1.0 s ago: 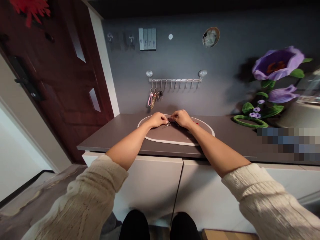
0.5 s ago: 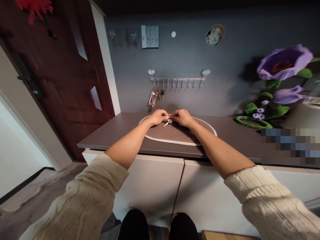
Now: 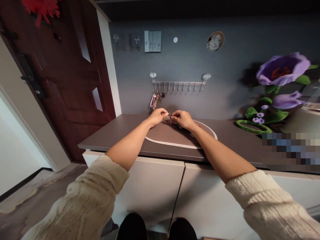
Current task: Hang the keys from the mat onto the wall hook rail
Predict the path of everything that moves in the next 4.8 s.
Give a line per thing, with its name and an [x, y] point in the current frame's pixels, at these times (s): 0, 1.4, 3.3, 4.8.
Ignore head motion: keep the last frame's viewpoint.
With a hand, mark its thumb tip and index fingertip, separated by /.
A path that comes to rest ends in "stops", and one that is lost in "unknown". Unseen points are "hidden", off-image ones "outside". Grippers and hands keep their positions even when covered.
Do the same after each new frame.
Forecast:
small silver key bunch: [170, 119] [171, 115] [169, 98] [168, 98]
left hand: [168, 114]/[168, 115] [169, 112]/[169, 113] [164, 115]/[166, 117] [172, 122]/[173, 123]
right hand: [172, 118]/[171, 117] [173, 111]/[174, 113] [172, 94]/[172, 94] [183, 126]/[183, 126]

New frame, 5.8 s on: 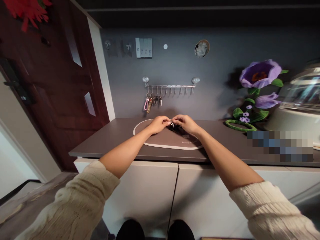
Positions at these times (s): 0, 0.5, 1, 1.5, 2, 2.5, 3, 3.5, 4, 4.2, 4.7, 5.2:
silver keys on a ring: [173, 124] [170, 123] [171, 121] [169, 115] [167, 98] [166, 96] [167, 99] [168, 100] stops
left hand: [171, 123]/[172, 123] [171, 119]/[170, 121] [171, 117]/[170, 119] [165, 114]/[166, 116] [162, 115]/[163, 119] [162, 115]/[163, 119] [162, 115]/[163, 119] [162, 116]/[163, 119] [162, 117]/[163, 119] [162, 116]/[163, 119] [172, 116]/[173, 117] [176, 121]/[177, 123]
right hand: [173, 121]/[172, 122] [172, 119]/[172, 120] [172, 118]/[172, 120] [170, 112]/[171, 115] [169, 95]/[170, 95] [169, 93]/[169, 93] [169, 96]/[169, 96] [169, 98]/[169, 99] [171, 101]/[171, 101] [173, 101]/[173, 101] [182, 121]/[182, 120] [187, 131]/[186, 128]

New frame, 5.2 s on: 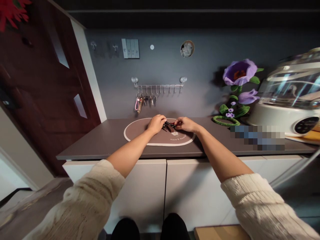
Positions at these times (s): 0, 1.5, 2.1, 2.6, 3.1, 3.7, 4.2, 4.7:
black-headed key: [174, 125] [170, 117] [169, 117] [167, 117] [166, 113] [162, 99] stops
left hand: [165, 119]/[167, 121] [171, 120]/[170, 116] [166, 115]/[168, 115] [166, 115]/[167, 114] [164, 114]/[165, 113] [160, 112]/[160, 113] stops
right hand: [177, 128]/[175, 126] [173, 115]/[175, 114] [171, 117]/[172, 115] [170, 116]/[170, 116] [167, 111]/[168, 113] [162, 96]/[164, 97] [162, 92]/[162, 92] [163, 93]/[162, 93]

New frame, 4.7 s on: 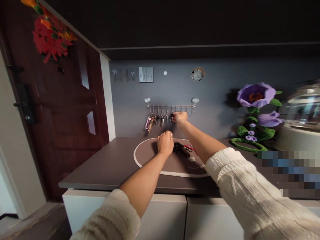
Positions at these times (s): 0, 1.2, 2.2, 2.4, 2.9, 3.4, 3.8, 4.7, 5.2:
keys with red tag: [190, 148] [190, 148] [190, 147] [191, 145] [188, 144] [189, 139] [189, 138] [190, 146] [185, 143]
left hand: [170, 134]/[172, 136] [177, 138]/[177, 137] [179, 142]/[179, 142] [179, 142]/[180, 143] [180, 142]/[180, 143] [183, 142]/[184, 144] [185, 142]/[185, 140] [185, 138]/[184, 142] [181, 135]/[182, 138]
right hand: [174, 114]/[173, 113] [185, 129]/[185, 131] [191, 147]/[189, 147] [191, 145]/[189, 146] [190, 140]/[190, 141] [190, 134]/[192, 135] [191, 133]/[191, 134] [188, 138]/[188, 138] [187, 139]/[186, 138]

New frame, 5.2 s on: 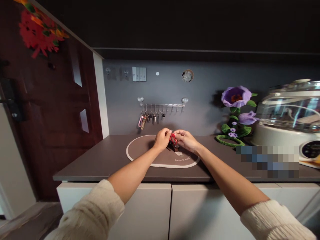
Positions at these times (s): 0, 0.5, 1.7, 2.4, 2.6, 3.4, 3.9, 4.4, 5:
keys with red tag: [174, 139] [174, 131] [168, 117] stops
key with black fob: hidden hidden hidden hidden hidden [170, 141] [170, 140] [172, 132] [171, 129]
left hand: [171, 131]/[171, 135] [167, 131]/[169, 132] [160, 130]/[163, 131] [159, 130]/[162, 131] [159, 130]/[162, 131] [163, 135]/[164, 136] [163, 136]/[165, 137] [167, 134]/[168, 135] [166, 131]/[168, 131]
right hand: [175, 134]/[174, 134] [173, 127]/[174, 127] [168, 111]/[168, 111] [170, 115]/[169, 114] [171, 115]/[170, 115] [170, 139]/[171, 140] [171, 136]/[171, 139] [173, 128]/[172, 132] [173, 125]/[172, 130]

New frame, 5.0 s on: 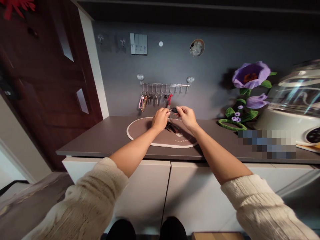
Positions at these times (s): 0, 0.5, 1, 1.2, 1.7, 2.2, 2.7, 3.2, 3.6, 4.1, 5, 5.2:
key with black fob: [174, 111] [170, 115] [168, 116] [168, 117] [174, 113] [179, 102] [177, 98] [176, 100] stops
left hand: [169, 112]/[170, 114] [164, 110]/[166, 112] [165, 110]/[166, 112] [166, 110]/[167, 112] [167, 112]/[168, 114] [167, 113]/[167, 116] [165, 113]/[166, 117] [164, 112]/[165, 116] [162, 113]/[163, 116] [164, 119]/[165, 120] [168, 127]/[168, 128] [169, 124]/[168, 126]
right hand: [177, 106]/[175, 112] [174, 110]/[173, 112] [171, 114]/[170, 113] [171, 113]/[171, 114] [176, 110]/[176, 111] [181, 97]/[182, 99] [179, 93]/[179, 92] [177, 96]/[178, 96] [178, 100]/[178, 100] [172, 118]/[173, 119] [170, 124]/[171, 122] [170, 122]/[171, 121]

